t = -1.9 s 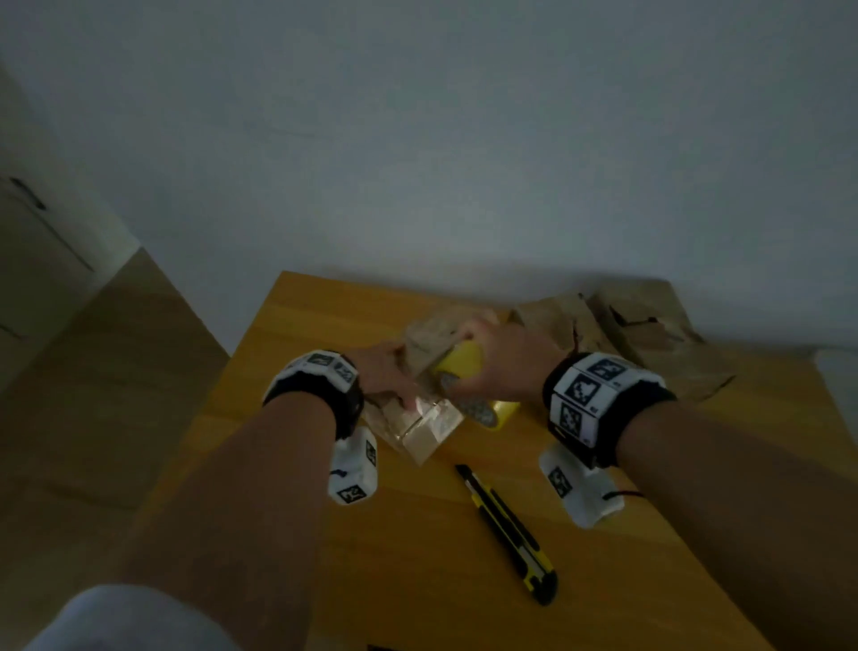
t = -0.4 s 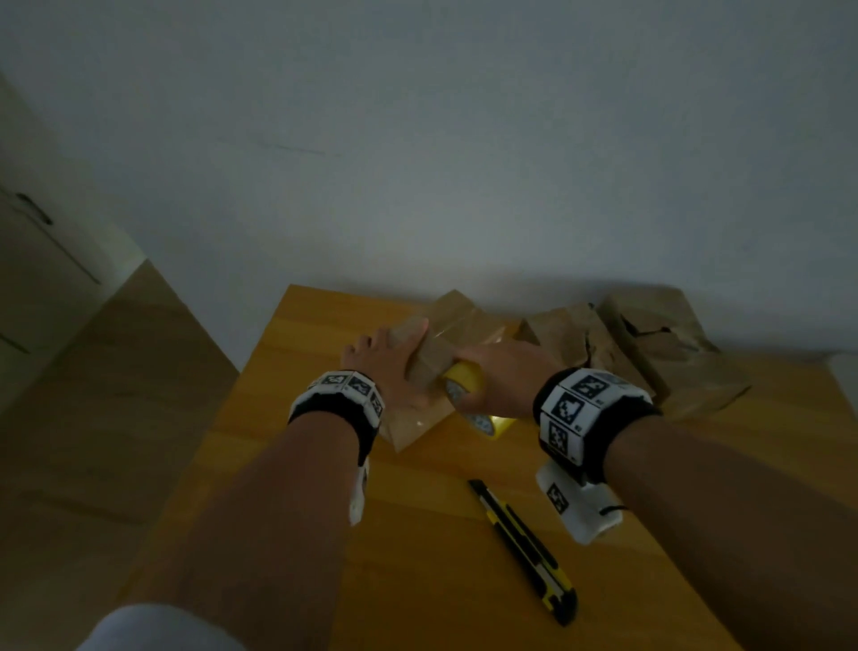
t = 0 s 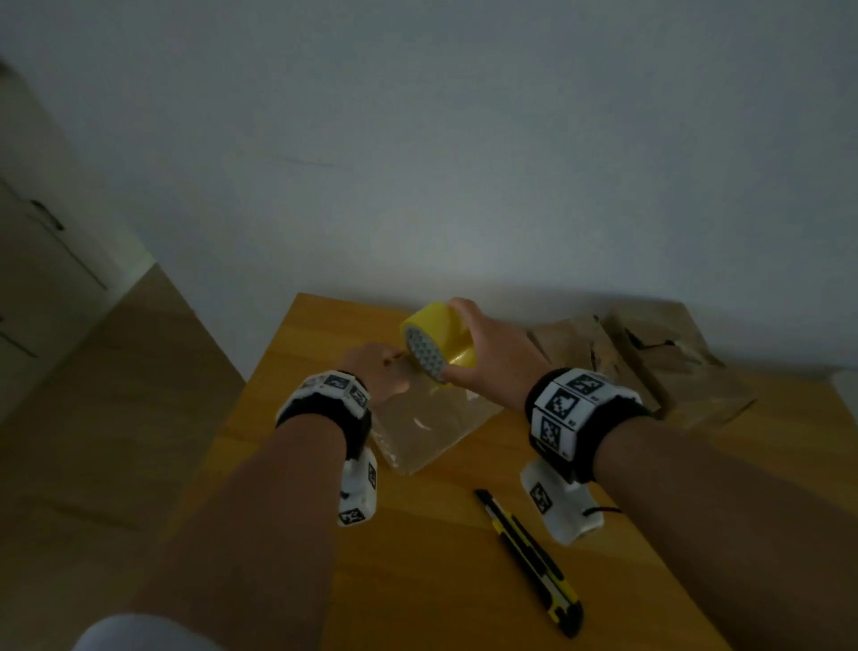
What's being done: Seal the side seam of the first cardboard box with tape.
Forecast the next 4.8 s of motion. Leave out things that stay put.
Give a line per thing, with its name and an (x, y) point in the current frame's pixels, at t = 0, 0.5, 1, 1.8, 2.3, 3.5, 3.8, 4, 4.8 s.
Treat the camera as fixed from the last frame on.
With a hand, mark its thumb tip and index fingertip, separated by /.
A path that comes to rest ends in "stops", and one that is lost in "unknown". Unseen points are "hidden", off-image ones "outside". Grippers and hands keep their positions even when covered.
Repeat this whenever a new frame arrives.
yellow tape roll: (437, 341) (433, 341) (514, 445) (509, 432) (448, 323) (440, 337) (443, 310) (441, 302) (475, 383)
taped cardboard box: (432, 403) (446, 408) (448, 397) (454, 400) (443, 394) (414, 381) (452, 402) (449, 397) (445, 409)
left hand: (407, 375)/(406, 357) (445, 448)/(407, 351) (446, 448)/(410, 349) (449, 457)/(442, 353) (410, 385)/(426, 352) (409, 383)/(407, 327) (428, 377)/(428, 344) (435, 366)/(434, 329) (431, 374)/(442, 335)
right hand: (432, 367)/(445, 301) (428, 348)/(442, 300) (470, 431)/(503, 423) (482, 452)/(485, 376) (448, 349)/(455, 271) (419, 324)/(432, 286) (433, 313)/(446, 266) (437, 314)/(448, 259) (449, 358)/(467, 331)

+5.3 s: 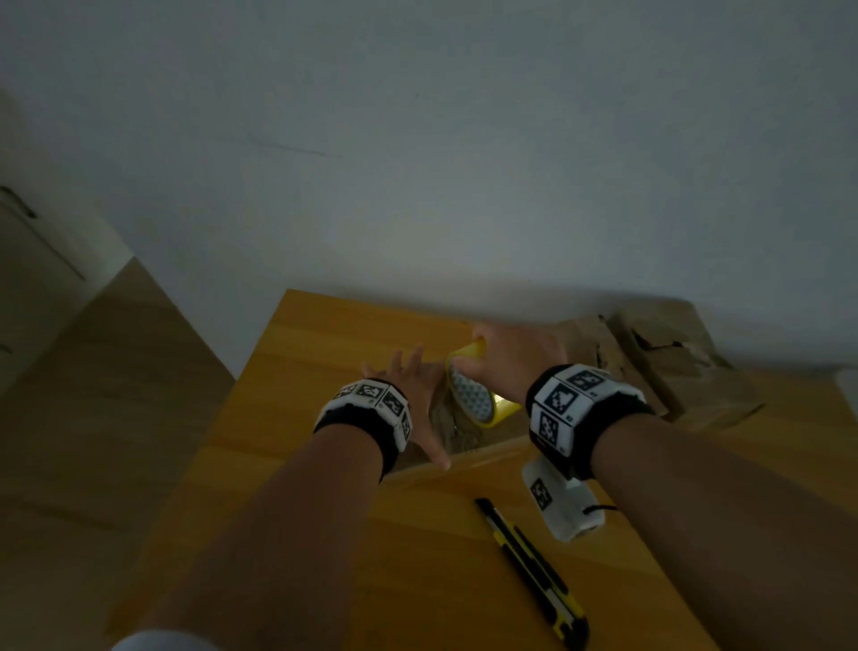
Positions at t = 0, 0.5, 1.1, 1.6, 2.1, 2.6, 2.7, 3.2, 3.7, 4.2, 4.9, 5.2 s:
yellow tape roll: (481, 389) (489, 392) (527, 468) (521, 470) (525, 466) (486, 342) (475, 336) (495, 387) (500, 428) (497, 428) (471, 465) (440, 441)
taped cardboard box: (449, 423) (448, 410) (460, 399) (468, 391) (465, 394) (433, 376) (425, 373) (435, 353) (446, 363) (459, 361) (464, 375) (457, 368)
left hand: (445, 464)/(443, 361) (457, 438)/(444, 346) (464, 422)/(442, 341) (453, 355)/(434, 349) (478, 449)/(451, 343) (438, 346)/(436, 328) (432, 336)/(429, 326) (422, 324)/(412, 334) (428, 328)/(417, 338) (470, 338)/(441, 323) (438, 313)/(439, 318) (454, 387)/(431, 403)
right hand: (450, 356)/(477, 343) (459, 382)/(487, 353) (491, 449)/(519, 428) (488, 446)/(525, 440) (487, 463)/(524, 429) (478, 370)/(498, 314) (465, 353)/(493, 317) (459, 363)/(510, 362) (454, 400)/(475, 363) (451, 403)/(476, 382) (466, 374)/(506, 355) (478, 361)/(518, 353)

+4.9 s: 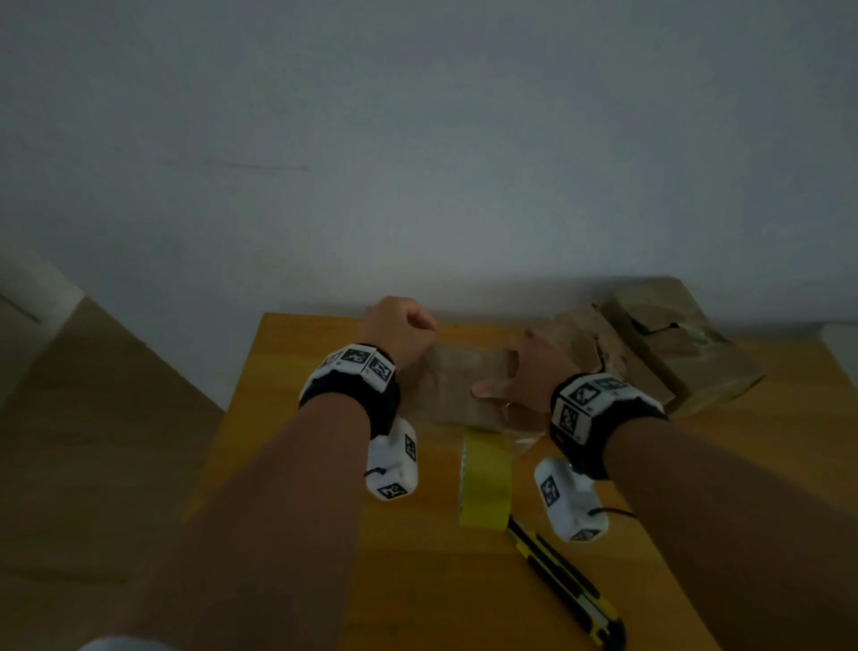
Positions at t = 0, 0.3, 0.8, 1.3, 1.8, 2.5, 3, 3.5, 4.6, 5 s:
yellow tape roll: (485, 481) (450, 460) (456, 465) (446, 470) (452, 452) (458, 456) (440, 458) (431, 446) (425, 457) (428, 464)
taped cardboard box: (466, 388) (459, 386) (475, 379) (467, 383) (444, 391) stops
yellow and black utility knife: (567, 581) (567, 581) (567, 581) (567, 581) (567, 581) (552, 567) (537, 543) (525, 428) (460, 427) (475, 438)
left hand: (432, 327)/(434, 332) (460, 405)/(437, 422) (474, 413)/(458, 420) (471, 427)/(469, 431) (477, 419)/(461, 417) (489, 425)/(476, 432) (471, 425)/(461, 429) (452, 411)/(441, 406) (447, 418)/(434, 414) (475, 436)/(452, 407)
right hand: (469, 387)/(506, 358) (480, 371)/(518, 355) (466, 410)/(496, 330) (472, 405)/(496, 329) (577, 386)/(592, 404) (528, 570)/(561, 548) (517, 527)/(532, 517) (502, 432)/(523, 433) (452, 422)/(473, 423) (469, 435)/(493, 440)

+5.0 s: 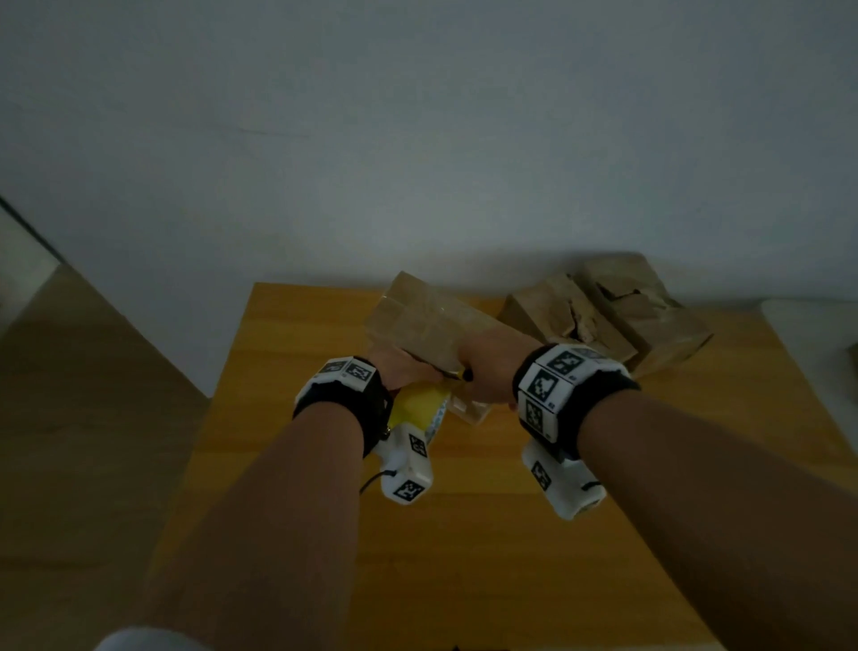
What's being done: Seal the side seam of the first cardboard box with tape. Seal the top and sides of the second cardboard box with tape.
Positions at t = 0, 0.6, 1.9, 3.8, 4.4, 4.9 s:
yellow tape roll: (420, 411) (426, 411) (447, 441) (436, 459) stops
taped cardboard box: (436, 336) (436, 336) (436, 336) (414, 309) (406, 308) (406, 308)
torn cardboard box: (566, 318) (566, 318) (566, 318) (566, 318) (566, 318) (580, 345)
yellow and black utility knife: (465, 375) (471, 383) (524, 419) (577, 490) stops
left hand: (464, 379)/(441, 360) (460, 386)/(441, 360) (473, 423)/(466, 423) (349, 321)/(342, 335) (506, 283)/(502, 269) (551, 315)/(518, 307)
right hand: (458, 378)/(481, 380) (469, 386)/(491, 394) (517, 425)/(528, 427) (475, 327)/(469, 320) (618, 326)/(615, 340) (631, 349)/(600, 337)

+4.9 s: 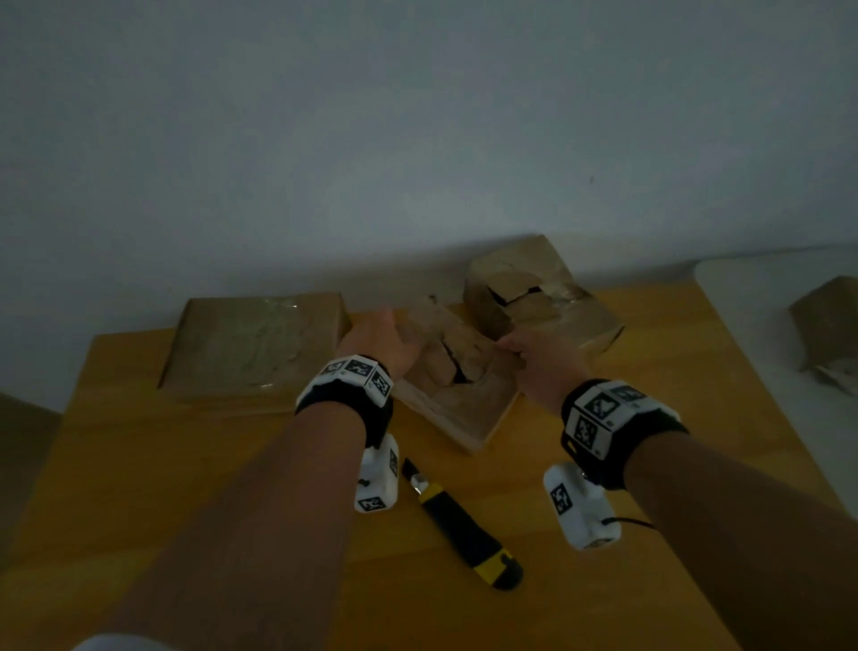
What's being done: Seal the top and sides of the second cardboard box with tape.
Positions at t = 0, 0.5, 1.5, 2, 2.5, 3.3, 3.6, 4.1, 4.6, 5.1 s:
yellow tape roll: (307, 527) (307, 527) (307, 527) (305, 523) (293, 480) (298, 382) (314, 356) (309, 367) (361, 327) (388, 320)
torn cardboard box: (456, 372) (459, 423) (401, 447) stops
left hand: (426, 335)/(395, 327) (441, 411)/(406, 386) (310, 447)/(293, 455) (271, 526)/(274, 485) (261, 432)/(277, 471) (265, 368)/(286, 363) (267, 360)/(279, 357) (287, 338)/(316, 340) (307, 324)/(307, 342) (326, 332)/(322, 336)
right hand: (521, 364)/(489, 352) (482, 377)/(496, 378) (393, 365)/(395, 374) (305, 509)/(315, 470) (304, 446)/(301, 437) (348, 371)/(356, 391) (345, 377)/(357, 375) (344, 335)/(350, 356) (402, 320)/(405, 318) (431, 319)/(428, 299)

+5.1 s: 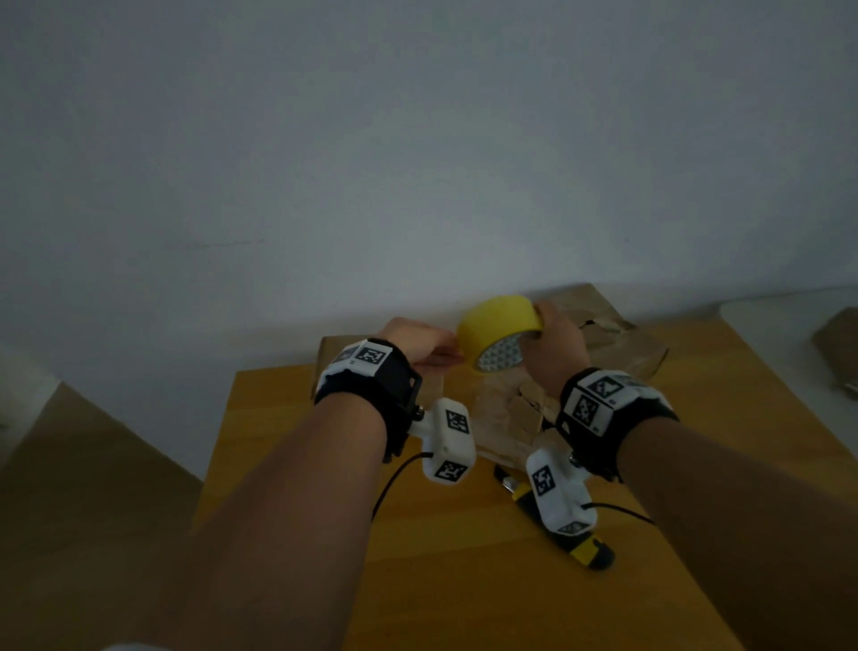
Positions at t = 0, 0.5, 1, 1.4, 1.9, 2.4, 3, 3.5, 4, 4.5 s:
yellow tape roll: (500, 333) (512, 326) (524, 319) (527, 323) (523, 326) (502, 355) (510, 367) (534, 351) (556, 352) (574, 365)
left hand: (458, 342)/(456, 344) (466, 331)/(464, 333) (482, 344)/(480, 340) (492, 346)/(490, 343) (479, 347)/(472, 351) (462, 358)/(468, 362) (473, 343)/(479, 347) (472, 329)/(465, 327) (526, 314)/(520, 310) (495, 310)/(491, 308)
right hand: (531, 331)/(525, 319) (542, 327)/(537, 319) (549, 323)/(548, 309) (554, 325)/(550, 314) (544, 329)/(546, 313) (540, 350)/(526, 341) (536, 370)/(516, 347) (538, 372)/(549, 340) (550, 372)/(549, 339) (567, 392)/(569, 343)

